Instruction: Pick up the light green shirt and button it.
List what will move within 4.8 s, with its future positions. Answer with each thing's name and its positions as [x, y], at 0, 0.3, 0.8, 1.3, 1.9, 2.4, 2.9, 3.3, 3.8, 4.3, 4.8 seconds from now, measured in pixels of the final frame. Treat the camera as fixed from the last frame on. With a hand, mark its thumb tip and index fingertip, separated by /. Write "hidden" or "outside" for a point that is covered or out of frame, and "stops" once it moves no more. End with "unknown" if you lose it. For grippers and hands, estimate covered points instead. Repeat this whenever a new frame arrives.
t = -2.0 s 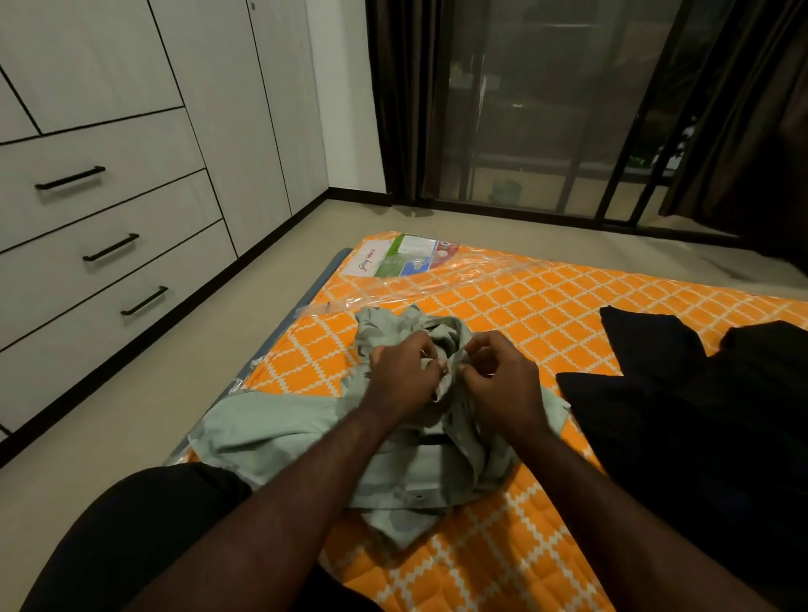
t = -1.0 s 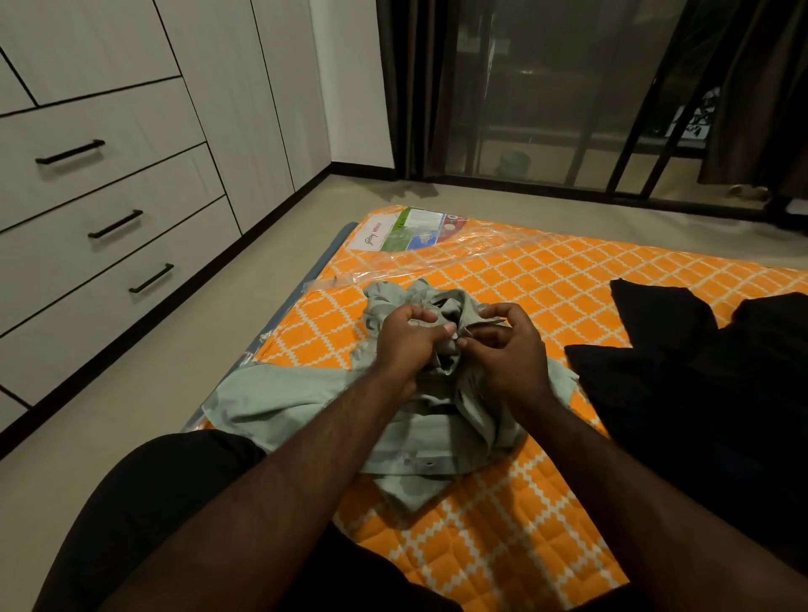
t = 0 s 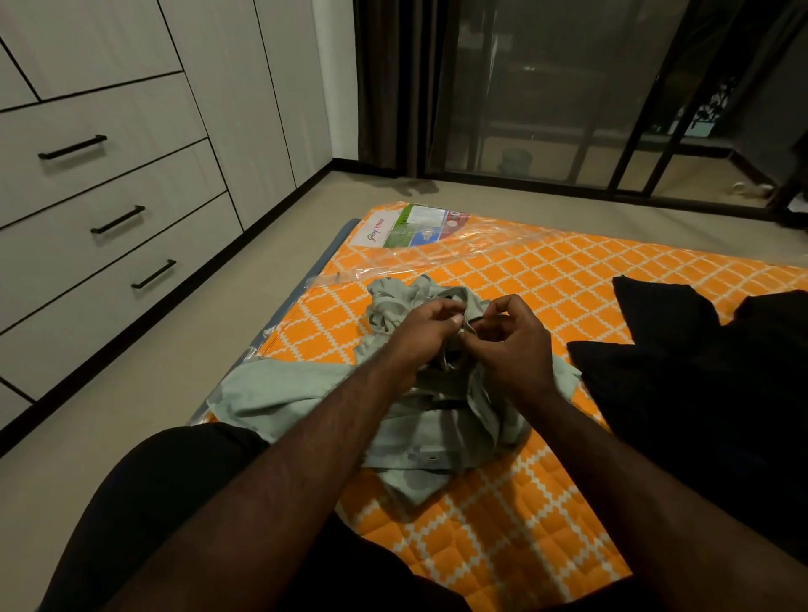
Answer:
left hand: [459, 318]/[467, 311] [465, 328]/[476, 313] [460, 324]/[465, 316] [468, 330]/[469, 324] [463, 330]/[468, 323] [459, 332]/[468, 328] [460, 338]/[467, 332] [459, 346]/[455, 343] [463, 341]/[448, 324] [459, 339]/[440, 321] [458, 340]/[438, 320]
right hand: [462, 334]/[485, 319] [468, 330]/[489, 317] [471, 335]/[496, 321] [482, 337]/[503, 333] [477, 335]/[493, 317] [475, 337]/[497, 321] [468, 341]/[484, 329] [471, 343]/[477, 328] [479, 344]/[498, 333] [476, 340]/[486, 322] [475, 341]/[491, 320]

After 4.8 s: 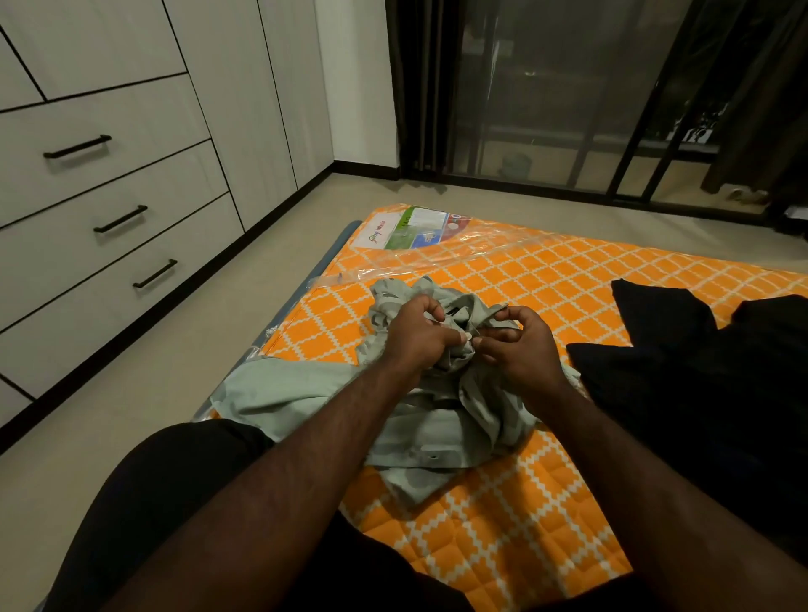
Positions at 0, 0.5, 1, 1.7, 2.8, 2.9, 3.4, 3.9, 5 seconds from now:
left hand: [460, 340]/[440, 321] [452, 346]/[440, 328] [455, 336]/[454, 323] [463, 332]/[462, 334] [464, 332]/[459, 340] [465, 334]/[458, 343] [450, 340]/[451, 352] [458, 330]/[462, 322] [467, 324]/[458, 326]
right hand: [477, 342]/[492, 321] [463, 352]/[481, 334] [467, 344]/[481, 331] [481, 341]/[486, 326] [477, 342]/[496, 329] [477, 343]/[497, 328] [471, 346]/[481, 337] [475, 339]/[497, 318] [476, 339]/[488, 329]

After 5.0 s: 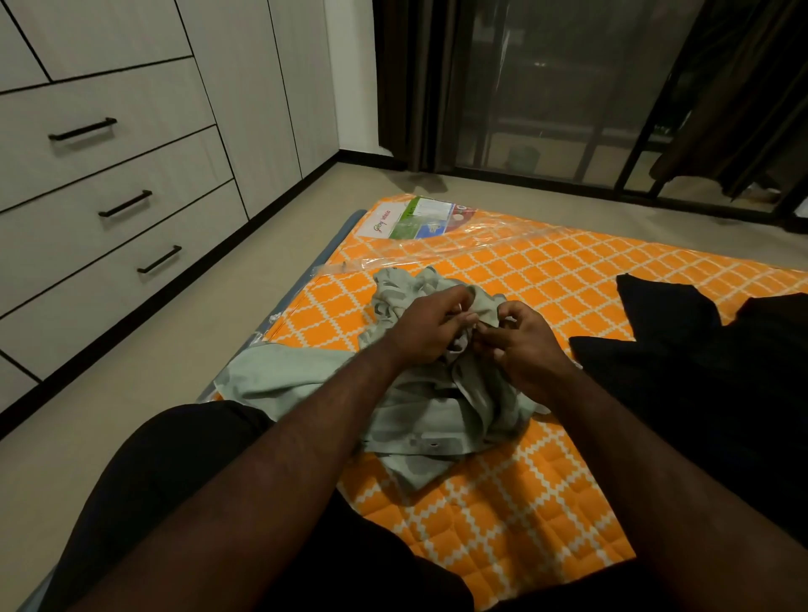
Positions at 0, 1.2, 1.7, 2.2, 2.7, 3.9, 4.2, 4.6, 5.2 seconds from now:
left hand: [471, 314]/[462, 316] [448, 343]/[438, 300] [436, 349]/[434, 332] [433, 346]/[433, 338] [453, 355]/[456, 340] [461, 343]/[464, 331] [463, 343]/[457, 331] [458, 342]/[458, 328] [457, 342]/[472, 302]
right hand: [479, 329]/[491, 319] [453, 385]/[471, 384] [476, 356]/[472, 345] [474, 366]/[467, 361] [463, 350]/[465, 362] [474, 335]/[475, 332] [473, 338]/[477, 337] [466, 340]/[468, 333] [458, 346]/[464, 339]

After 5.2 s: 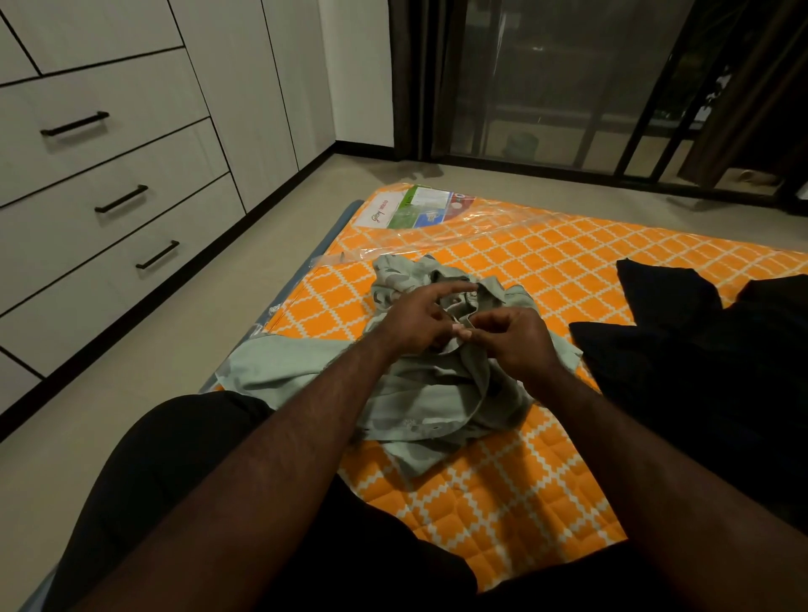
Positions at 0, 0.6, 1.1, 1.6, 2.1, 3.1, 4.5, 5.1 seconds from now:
left hand: [457, 328]/[472, 288] [458, 317]/[460, 318] [454, 318]/[455, 318] [466, 329]/[473, 316] [466, 322]/[473, 315] [463, 328]/[442, 316] [468, 332]/[469, 322] [466, 335]/[467, 323]
right hand: [458, 332]/[464, 325] [460, 320]/[468, 318] [473, 313]/[468, 318] [477, 322]/[469, 333] [481, 323]/[469, 321] [497, 314]/[485, 318] [482, 337]/[483, 314] [474, 344]/[489, 317]

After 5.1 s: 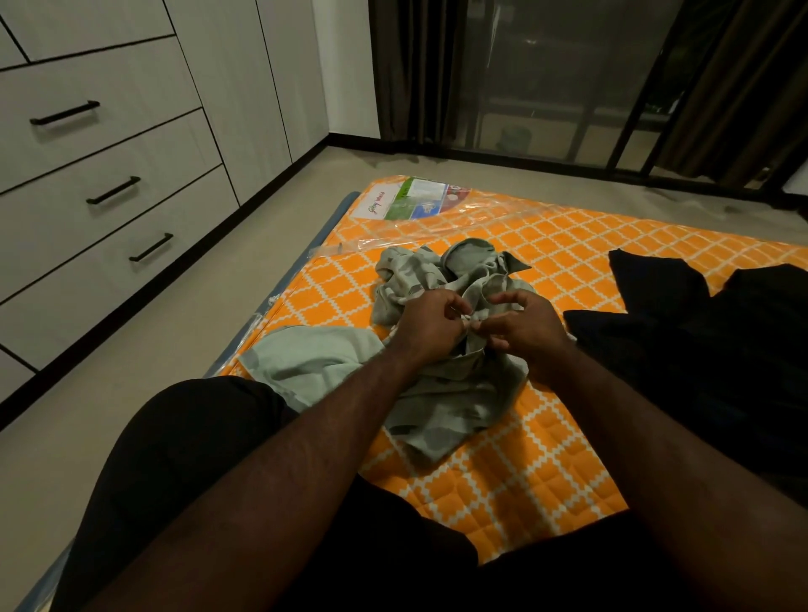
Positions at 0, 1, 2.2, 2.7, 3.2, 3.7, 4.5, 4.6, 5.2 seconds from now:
left hand: [465, 321]/[466, 310] [462, 318]/[462, 309] [457, 315]/[473, 298] [467, 314]/[470, 307] [464, 305]/[463, 314] [455, 303]/[457, 292] [455, 299]/[459, 287] [449, 292]/[453, 279] [453, 335]/[431, 324]
right hand: [473, 330]/[487, 304] [469, 325]/[481, 312] [466, 322]/[473, 300] [476, 314]/[485, 303] [474, 310]/[485, 301] [473, 306]/[477, 293] [468, 302]/[485, 289] [466, 291]/[485, 289] [473, 346]/[459, 306]

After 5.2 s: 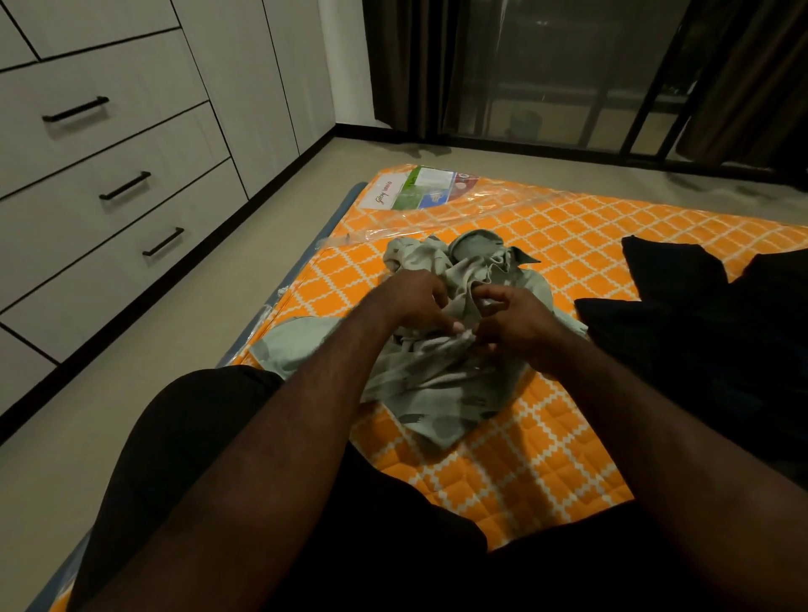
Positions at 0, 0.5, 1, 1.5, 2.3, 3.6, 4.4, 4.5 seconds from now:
left hand: [461, 324]/[439, 314] [472, 289]/[486, 265] [466, 308]/[470, 264] [473, 302]/[478, 289] [464, 290]/[468, 280] [455, 282]/[454, 276] [451, 290]/[481, 258] [454, 294]/[477, 272]
right hand: [481, 335]/[468, 295] [476, 304]/[484, 240] [474, 319]/[500, 285] [498, 299]/[517, 293] [477, 288]/[481, 279] [461, 285]/[472, 272] [453, 296]/[474, 267] [461, 300]/[482, 272]

